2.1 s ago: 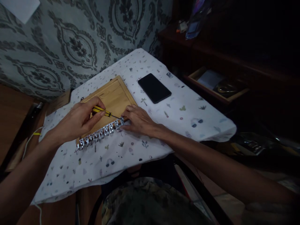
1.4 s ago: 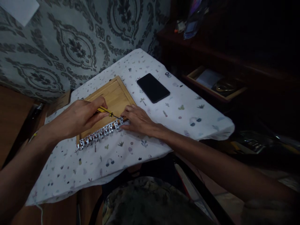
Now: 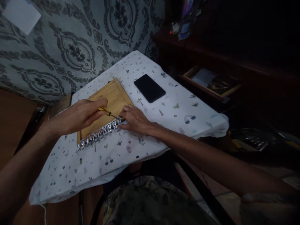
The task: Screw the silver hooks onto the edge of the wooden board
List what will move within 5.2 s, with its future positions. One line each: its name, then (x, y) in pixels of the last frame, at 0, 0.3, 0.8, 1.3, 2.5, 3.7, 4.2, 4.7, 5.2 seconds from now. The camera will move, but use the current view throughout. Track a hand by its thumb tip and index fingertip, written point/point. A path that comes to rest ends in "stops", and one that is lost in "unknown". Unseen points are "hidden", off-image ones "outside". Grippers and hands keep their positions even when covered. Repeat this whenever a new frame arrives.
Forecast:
left hand: (106, 113)/(102, 114) (108, 110)/(109, 107) (92, 81)/(103, 100) (97, 88)/(102, 96) (104, 83)/(104, 98) (102, 83)/(104, 101) (90, 87)/(101, 103) (93, 87)/(97, 101) (99, 85)/(104, 100)

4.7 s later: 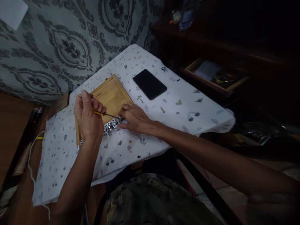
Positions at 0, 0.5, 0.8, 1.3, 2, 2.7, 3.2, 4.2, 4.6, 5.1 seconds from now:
left hand: (87, 85)/(92, 100) (93, 83)/(100, 99) (87, 84)/(98, 100) (82, 87)/(94, 105) (84, 86)/(95, 103) (95, 94)/(102, 107) (93, 84)/(100, 93) (102, 87)/(101, 96) (101, 92)/(102, 101) (83, 85)/(101, 97)

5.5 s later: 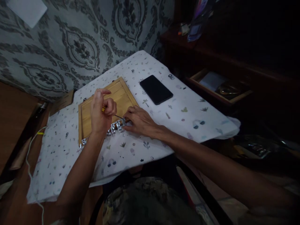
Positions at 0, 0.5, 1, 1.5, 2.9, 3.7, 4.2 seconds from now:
yellow and black screwdriver: (109, 112) (110, 110) (111, 111) (106, 113) (108, 113) (112, 109) (114, 108)
left hand: (103, 87)/(110, 95) (109, 89)/(109, 94) (99, 84)/(108, 96) (93, 84)/(103, 99) (102, 87)/(107, 103) (114, 90)/(115, 95) (111, 82)/(118, 96)

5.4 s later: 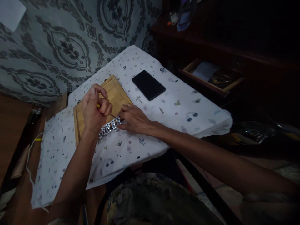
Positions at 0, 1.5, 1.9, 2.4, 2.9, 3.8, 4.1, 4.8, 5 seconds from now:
yellow and black screwdriver: (103, 109) (98, 112) (99, 108) (99, 107) (96, 113) stops
left hand: (95, 81)/(103, 98) (86, 88)/(95, 102) (89, 82)/(98, 92) (83, 77)/(100, 97) (77, 85)/(93, 102) (84, 86)/(100, 100) (84, 83)/(99, 99) (88, 84)/(101, 101) (82, 87)/(93, 102)

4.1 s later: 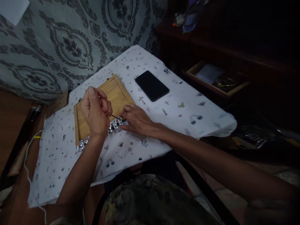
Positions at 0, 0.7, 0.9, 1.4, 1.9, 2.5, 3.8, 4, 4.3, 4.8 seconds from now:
yellow and black screwdriver: (104, 111) (104, 112) (102, 112) (101, 113) (100, 113) (100, 113) (106, 110) (107, 110) (111, 109) (100, 117)
left hand: (88, 81)/(104, 98) (92, 82)/(105, 100) (86, 85)/(97, 101) (84, 85)/(96, 101) (85, 84)/(97, 101) (84, 86)/(96, 102) (102, 83)/(110, 99) (101, 82)/(109, 99) (113, 91)/(115, 100) (102, 94)/(105, 97)
right hand: (119, 126)/(121, 119) (119, 126)/(121, 119) (118, 127)/(121, 120) (118, 128)/(121, 119) (119, 126)/(121, 120) (119, 128)/(121, 120) (119, 127)/(121, 119) (119, 126)/(120, 119) (119, 127)/(121, 120) (114, 120)/(114, 113)

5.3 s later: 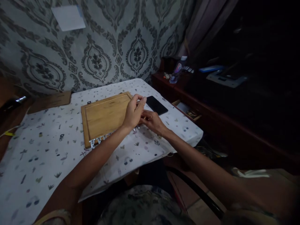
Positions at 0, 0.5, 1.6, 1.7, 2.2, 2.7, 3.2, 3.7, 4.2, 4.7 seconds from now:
yellow and black screwdriver: hidden hidden (136, 117) (136, 117) (131, 112) (132, 116) (134, 115) (136, 114) (137, 114) hidden
left hand: (148, 96)/(144, 103) (146, 95)/(146, 104) (151, 92)/(146, 103) (151, 93)/(146, 104) (133, 80)/(134, 93) (132, 87)/(135, 99) unknown
right hand: (136, 118)/(135, 120) (136, 128)/(136, 124) stops

